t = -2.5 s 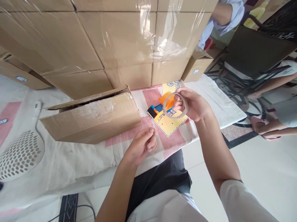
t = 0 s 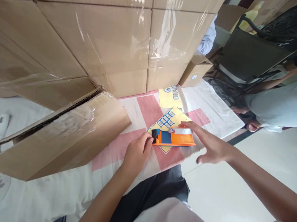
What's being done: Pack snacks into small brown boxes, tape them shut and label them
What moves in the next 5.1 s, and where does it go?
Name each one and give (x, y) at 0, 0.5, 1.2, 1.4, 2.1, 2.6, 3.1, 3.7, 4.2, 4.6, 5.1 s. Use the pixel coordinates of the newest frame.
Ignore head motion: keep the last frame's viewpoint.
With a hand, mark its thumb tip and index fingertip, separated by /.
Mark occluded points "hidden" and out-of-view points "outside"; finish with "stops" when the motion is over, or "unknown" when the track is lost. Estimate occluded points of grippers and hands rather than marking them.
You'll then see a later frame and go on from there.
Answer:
clear tape roll: (180, 131) (178, 142) (174, 139) (174, 136) (174, 128) (172, 123) (174, 128) (175, 127) (174, 129) (173, 127) (171, 123)
orange and blue tape dispenser: (172, 138) (167, 142) (164, 140) (164, 137) (167, 126) (166, 122) (167, 125) (167, 125) (166, 126) (166, 128) (161, 131)
left hand: (152, 139)/(152, 142) (143, 150)/(147, 150) (145, 151)/(148, 151) (145, 152)/(148, 152) (155, 130)/(154, 133) (154, 129)/(154, 132) (154, 129)/(154, 132) (154, 128)/(155, 132) (153, 126)/(153, 131) (152, 128)/(149, 133) (145, 138)/(144, 138)
right hand: (191, 152)/(181, 123) (183, 147)/(180, 152) (173, 151)/(168, 133) (175, 146)/(170, 127) (173, 138)/(169, 119) (173, 133)/(164, 116) (171, 117)/(166, 122) (175, 123)/(169, 117) (168, 134)/(164, 120) (168, 134)/(164, 122) (166, 131)/(163, 123)

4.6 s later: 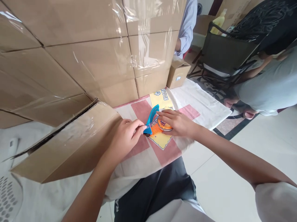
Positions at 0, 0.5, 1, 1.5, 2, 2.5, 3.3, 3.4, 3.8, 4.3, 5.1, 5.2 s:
clear tape roll: (165, 123) (161, 119) (158, 123) (160, 115) (151, 111) (153, 110) (146, 99) (147, 100) (147, 104) (161, 91) (175, 90) (175, 90)
orange and blue tape dispenser: (157, 125) (152, 126) (149, 127) (151, 124) (148, 123) (149, 120) (147, 109) (147, 109) (148, 112) (160, 99) (170, 94) (170, 94)
strip of clear tape: hidden hidden hidden hidden hidden hidden hidden hidden hidden (146, 123) (118, 138) (103, 134)
left hand: (144, 126)/(143, 132) (140, 135)/(139, 137) (140, 130)/(135, 140) (138, 135)/(137, 139) (136, 133)/(137, 136) (138, 134)/(139, 136) (143, 135)/(145, 144) (142, 136)/(145, 145) (144, 136)/(147, 145) (140, 135)/(142, 143) (120, 149)/(125, 151) (105, 147)/(110, 143)
right hand: (162, 131)/(157, 120) (158, 127)/(155, 121) (156, 130)/(155, 124) (157, 123)/(156, 118) (150, 108)/(153, 104) (152, 111)/(161, 110) (149, 98)/(153, 106) (150, 97)/(154, 105) (150, 101)/(153, 108) (169, 88)/(167, 96) (112, 138)/(117, 140) (92, 130)/(98, 133)

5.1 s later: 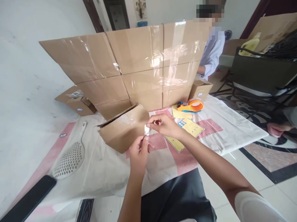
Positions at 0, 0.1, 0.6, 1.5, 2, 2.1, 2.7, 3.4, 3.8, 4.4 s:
small brown box with folded flaps: (123, 128) (123, 128) (123, 128) (120, 128) (123, 129) (123, 130) (129, 120) stops
yellow label sheet: (185, 133) (185, 133) (185, 133) (185, 133) (185, 133) (185, 133) (185, 133) (176, 140) (164, 150) (164, 146)
strip of clear tape: (147, 130) (138, 125) (123, 120) (125, 122) (125, 122) (125, 122) (128, 113) stops
left hand: (148, 135)/(150, 140) (141, 130)/(142, 131) (125, 121)/(117, 117) (127, 125)/(129, 120) (136, 131)/(127, 121) (137, 132)/(127, 122) (136, 139)/(137, 140) (167, 142)/(167, 134) (162, 136)/(165, 129) (165, 146)/(171, 139)
right hand: (146, 125)/(147, 129) (136, 118)/(138, 121) (120, 113)/(122, 115) (123, 117)/(125, 119) (124, 117)/(124, 118) (123, 117)/(124, 118) (130, 105)/(133, 97) (185, 131)/(187, 121) (168, 138)/(170, 142) (168, 144)/(169, 149)

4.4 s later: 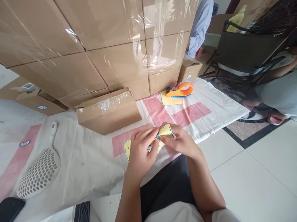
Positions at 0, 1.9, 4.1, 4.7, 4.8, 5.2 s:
small brown box with folded flaps: (108, 112) (111, 111) (196, 69) stops
yellow label sheet: (155, 139) (165, 119) stops
small blue and white label: (151, 147) (92, 122) hidden hidden hidden hidden
left hand: (156, 138)/(162, 130) (94, 123)/(86, 118) (139, 123)/(139, 125) (44, 101)/(40, 103) (33, 93)/(21, 93) (43, 99)/(36, 102)
right hand: (159, 137)/(161, 141) (137, 104)/(138, 106) (201, 91)/(211, 74) (168, 151)/(164, 142) (162, 154)/(158, 145) unknown

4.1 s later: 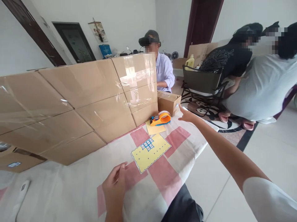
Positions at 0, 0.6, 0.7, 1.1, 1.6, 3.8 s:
small brown box with open flaps: (16, 158) (16, 158) (16, 158) (3, 161) outside outside
left hand: (124, 163)/(126, 164) (19, 161)/(13, 163) (9, 154)/outside (18, 157)/(7, 162) outside outside
right hand: (177, 118)/(180, 103) (158, 188)/(152, 178) (153, 193)/(147, 183) unknown

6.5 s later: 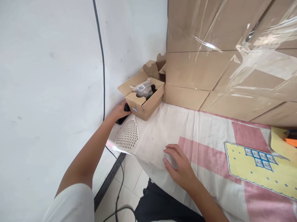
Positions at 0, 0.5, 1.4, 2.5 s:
small brown box with open flaps: (143, 97) (143, 97) (145, 99) (164, 124)
black smartphone: (123, 113) (122, 109) (112, 114) (112, 114)
clear and green snack bag: (143, 89) (143, 89) (144, 89) (162, 113)
left hand: (132, 113)/(129, 102) (127, 109)/(128, 106) (130, 91)/(130, 92) (145, 111)/(150, 109)
right hand: (166, 159)/(163, 153) (167, 159)/(164, 155) (148, 120)/(156, 103) (164, 122)/(156, 106)

